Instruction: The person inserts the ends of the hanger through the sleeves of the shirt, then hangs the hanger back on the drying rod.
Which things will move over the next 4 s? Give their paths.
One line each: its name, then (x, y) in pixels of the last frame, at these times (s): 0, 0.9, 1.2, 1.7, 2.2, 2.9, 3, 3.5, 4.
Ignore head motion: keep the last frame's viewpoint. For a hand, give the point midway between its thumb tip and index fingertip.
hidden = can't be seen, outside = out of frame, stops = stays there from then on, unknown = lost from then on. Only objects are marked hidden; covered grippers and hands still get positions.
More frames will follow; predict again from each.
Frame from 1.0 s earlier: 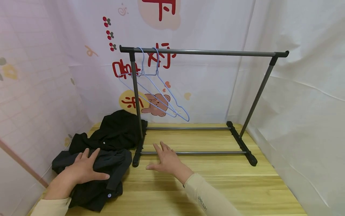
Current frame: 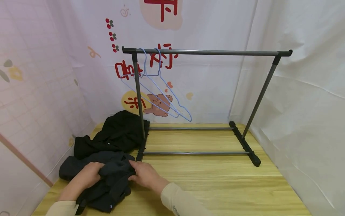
dark gray button-up shirt: (107, 179) (159, 166) (183, 160) (172, 161) (172, 161) (175, 161) stops
right hand: (128, 173) (178, 152) (193, 142) (208, 147) (203, 151) (208, 137) (206, 138) (209, 141) (210, 143)

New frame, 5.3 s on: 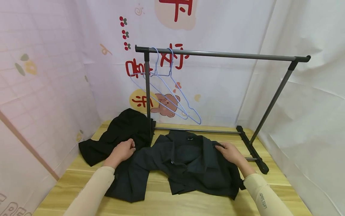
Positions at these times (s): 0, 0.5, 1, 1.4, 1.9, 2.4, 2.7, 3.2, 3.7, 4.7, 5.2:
light blue wire hanger: (171, 90) (171, 90) (171, 90) (171, 90) (171, 90) (178, 83) (193, 79) (221, 114) (223, 143) (213, 150) (200, 145)
right hand: (216, 147) (216, 144) (209, 128) (201, 110) (187, 102) (195, 96) (211, 97) (244, 129) (255, 153) (243, 154) (226, 149)

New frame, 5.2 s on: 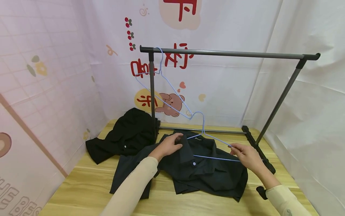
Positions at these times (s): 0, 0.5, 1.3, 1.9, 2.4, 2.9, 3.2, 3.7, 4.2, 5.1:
dark gray button-up shirt: (188, 166) (188, 166) (188, 167) (190, 164) (189, 163) (189, 161) (191, 159) (190, 156) (190, 157) (188, 164)
light blue wire hanger: (204, 145) (195, 148) (202, 152) (211, 154) (211, 155) (214, 154) (219, 151) (221, 150) (221, 151) (197, 150)
left hand: (184, 142) (188, 142) (193, 144) (167, 151) (139, 169) (122, 152) (112, 169) (94, 138) (95, 149) (192, 140)
right hand: (231, 149) (221, 151) (197, 145) (207, 146) (208, 147) (211, 145) (218, 142) (220, 141) (220, 142) (195, 144)

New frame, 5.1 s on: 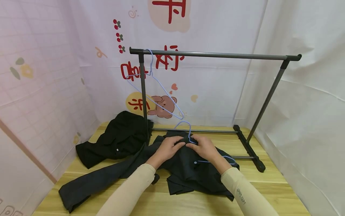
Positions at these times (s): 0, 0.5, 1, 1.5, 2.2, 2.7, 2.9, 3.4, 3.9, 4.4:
light blue wire hanger: (190, 152) (176, 145) (173, 144) (175, 145) (173, 142) (173, 141) (171, 140) (177, 144) (183, 150) (186, 151)
left hand: (186, 142) (171, 136) (167, 136) (171, 137) (168, 140) (170, 137) (168, 136) (172, 137) (180, 141) (182, 141)
right hand: (188, 145) (207, 141) (213, 150) (210, 154) (220, 145) (220, 146) (219, 146) (218, 144) unknown

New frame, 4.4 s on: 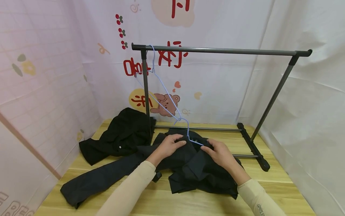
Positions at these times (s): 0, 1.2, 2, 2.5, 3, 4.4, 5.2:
dark gray button-up shirt: (186, 163) (189, 163) (190, 164) (188, 159) (191, 158) (192, 163) (196, 168)
light blue wire hanger: (189, 149) (198, 141) (194, 142) (181, 134) (179, 134) (186, 136) (195, 142)
left hand: (185, 139) (178, 132) (178, 136) (165, 133) (163, 133) (170, 133) (178, 136)
right hand: (206, 148) (213, 139) (216, 143) (232, 158) unknown

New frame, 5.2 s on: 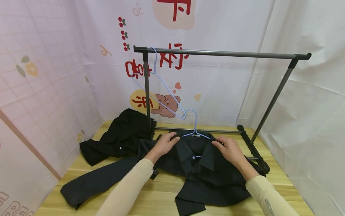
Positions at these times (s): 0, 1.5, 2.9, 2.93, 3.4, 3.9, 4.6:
dark gray button-up shirt: (197, 168) (207, 155) (214, 152) stops
light blue wire hanger: (196, 143) (237, 130) (252, 130) stops
left hand: (179, 136) (110, 152) (167, 179) (169, 184) (172, 188) unknown
right hand: (215, 145) (256, 144) (266, 146) (266, 146) (268, 146) stops

